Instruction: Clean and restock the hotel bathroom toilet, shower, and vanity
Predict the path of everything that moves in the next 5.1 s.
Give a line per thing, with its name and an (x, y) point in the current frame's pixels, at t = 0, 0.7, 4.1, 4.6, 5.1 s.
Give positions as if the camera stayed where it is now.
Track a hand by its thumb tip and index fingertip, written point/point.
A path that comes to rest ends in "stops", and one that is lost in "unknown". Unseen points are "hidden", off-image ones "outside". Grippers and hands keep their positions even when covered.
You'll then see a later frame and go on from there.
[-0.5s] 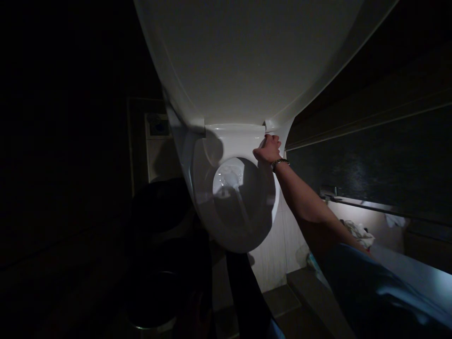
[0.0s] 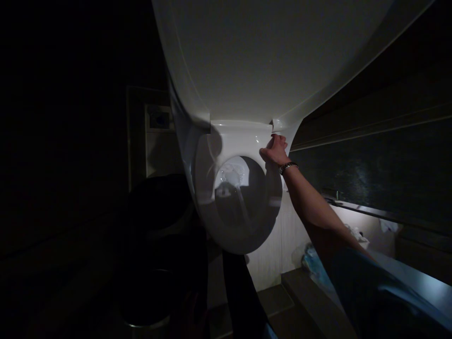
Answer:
left hand: (203, 305)/(198, 293) (201, 303)/(196, 291) (197, 315)/(196, 296) (200, 316)/(198, 297) (200, 317)/(198, 298)
right hand: (262, 151)/(271, 136) (268, 154)/(275, 137) (273, 232)/(270, 236) stops

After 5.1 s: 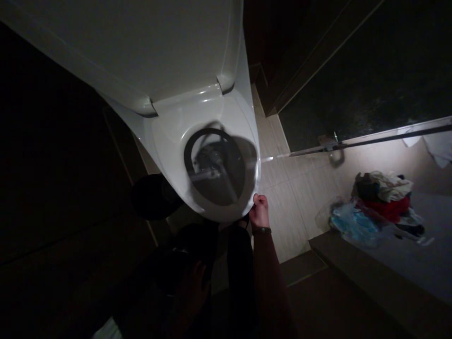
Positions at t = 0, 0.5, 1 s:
left hand: (204, 281)/(203, 267) (256, 264)/(257, 236) outside
right hand: (254, 194)/(256, 199) (301, 242)/(271, 219) outside/(151, 272)

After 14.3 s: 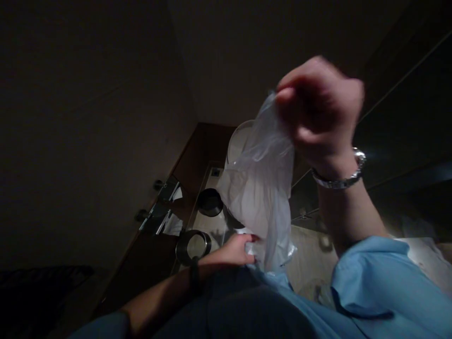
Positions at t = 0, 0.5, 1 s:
clear plastic trash bag: (260, 184) (223, 209) (211, 216)
right hand: (282, 105)/(269, 117) (245, 184)/(250, 178) (231, 184)/(239, 186)

